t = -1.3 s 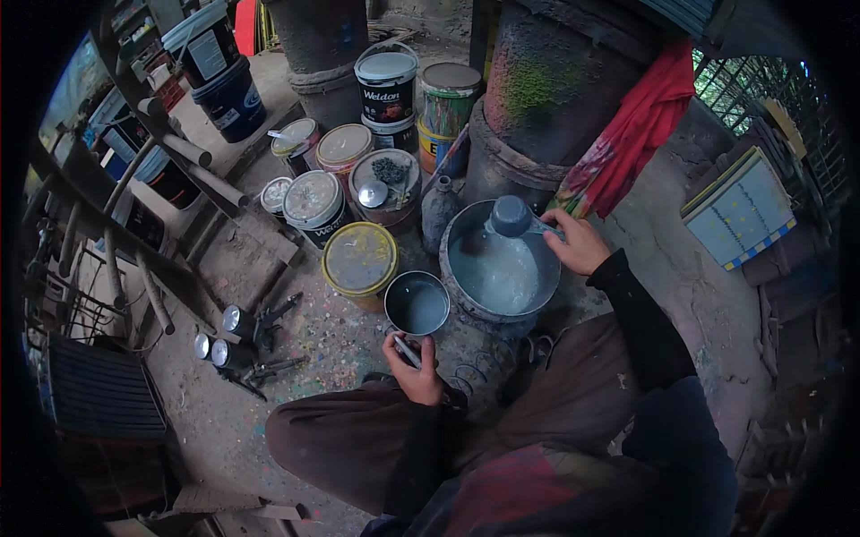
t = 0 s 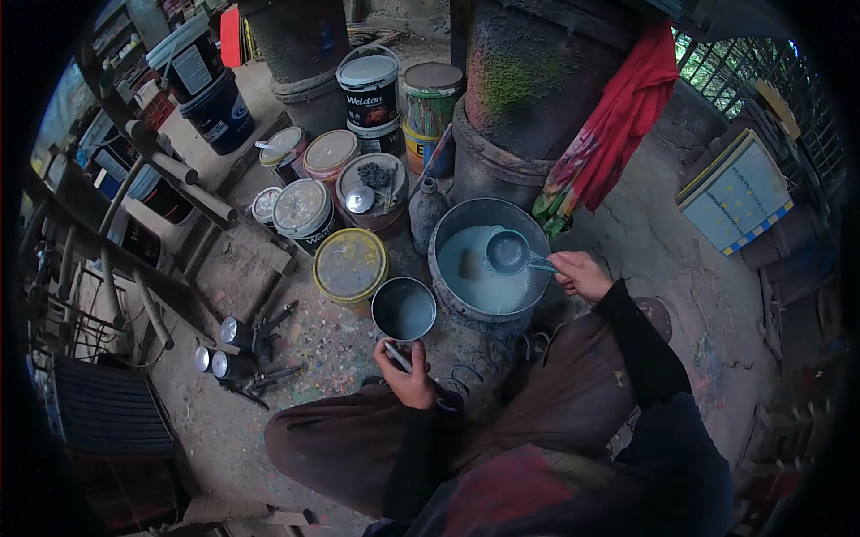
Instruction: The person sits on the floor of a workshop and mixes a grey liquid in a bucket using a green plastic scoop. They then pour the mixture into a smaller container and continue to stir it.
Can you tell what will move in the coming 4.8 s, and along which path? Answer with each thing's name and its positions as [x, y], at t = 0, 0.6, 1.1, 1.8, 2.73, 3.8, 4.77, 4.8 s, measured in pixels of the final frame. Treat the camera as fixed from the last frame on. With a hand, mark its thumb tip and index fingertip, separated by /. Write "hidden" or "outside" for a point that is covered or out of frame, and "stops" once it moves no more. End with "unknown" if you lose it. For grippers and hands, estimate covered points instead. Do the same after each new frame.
green plastic scoop: [511, 252] [479, 278] [479, 278] [479, 278] hidden hidden hidden hidden
spray gun with metal cup: [402, 320] [397, 322] [397, 316] [397, 317] [398, 324] [395, 324] [398, 340] [397, 338]
round silver cup lid: [359, 200] [359, 200] [359, 200] [359, 200] [359, 200] [424, 252] [376, 327] [376, 326]
right hand: [553, 257]/[551, 270] [520, 256]/[523, 248] [611, 159]/[597, 151] [599, 205]/[592, 202] [396, 237]/[393, 222] [434, 270]/[410, 226] [409, 350]/[345, 333] [410, 350]/[346, 333]

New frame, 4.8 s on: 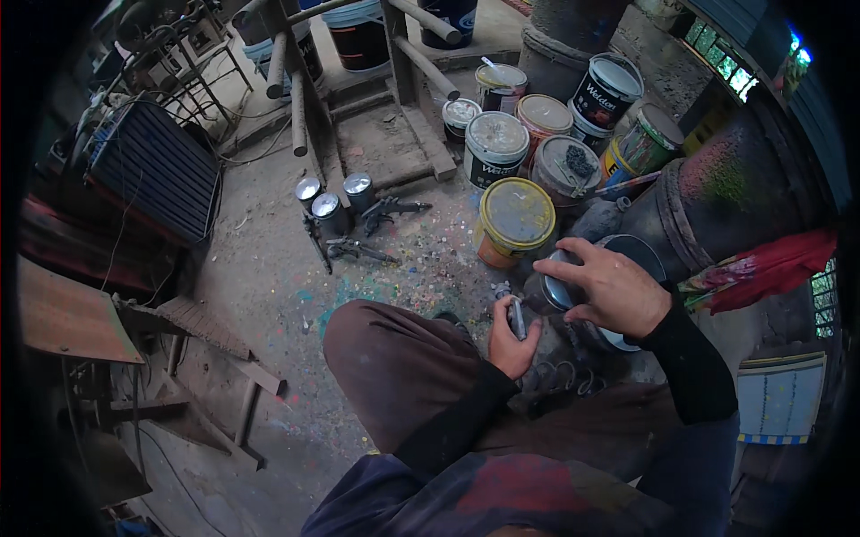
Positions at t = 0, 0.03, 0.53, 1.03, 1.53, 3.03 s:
spray gun with metal cup: [535, 301] [535, 299] [539, 300] [565, 304] [601, 249] [601, 217]
round silver cup lid: [559, 278] [559, 277] [564, 277] [597, 285] [622, 213] [614, 174]
left hand: [537, 321]/[517, 300] [535, 321]/[516, 300] [533, 327]/[520, 299] [556, 328]/[544, 297] [594, 292]/[573, 260] [607, 268]/[567, 238]
right hand: [575, 314]/[545, 264] [576, 315]/[546, 264] [562, 319]/[544, 268] [580, 312]/[579, 270] [565, 365]/[564, 346] [587, 329]/[599, 280]

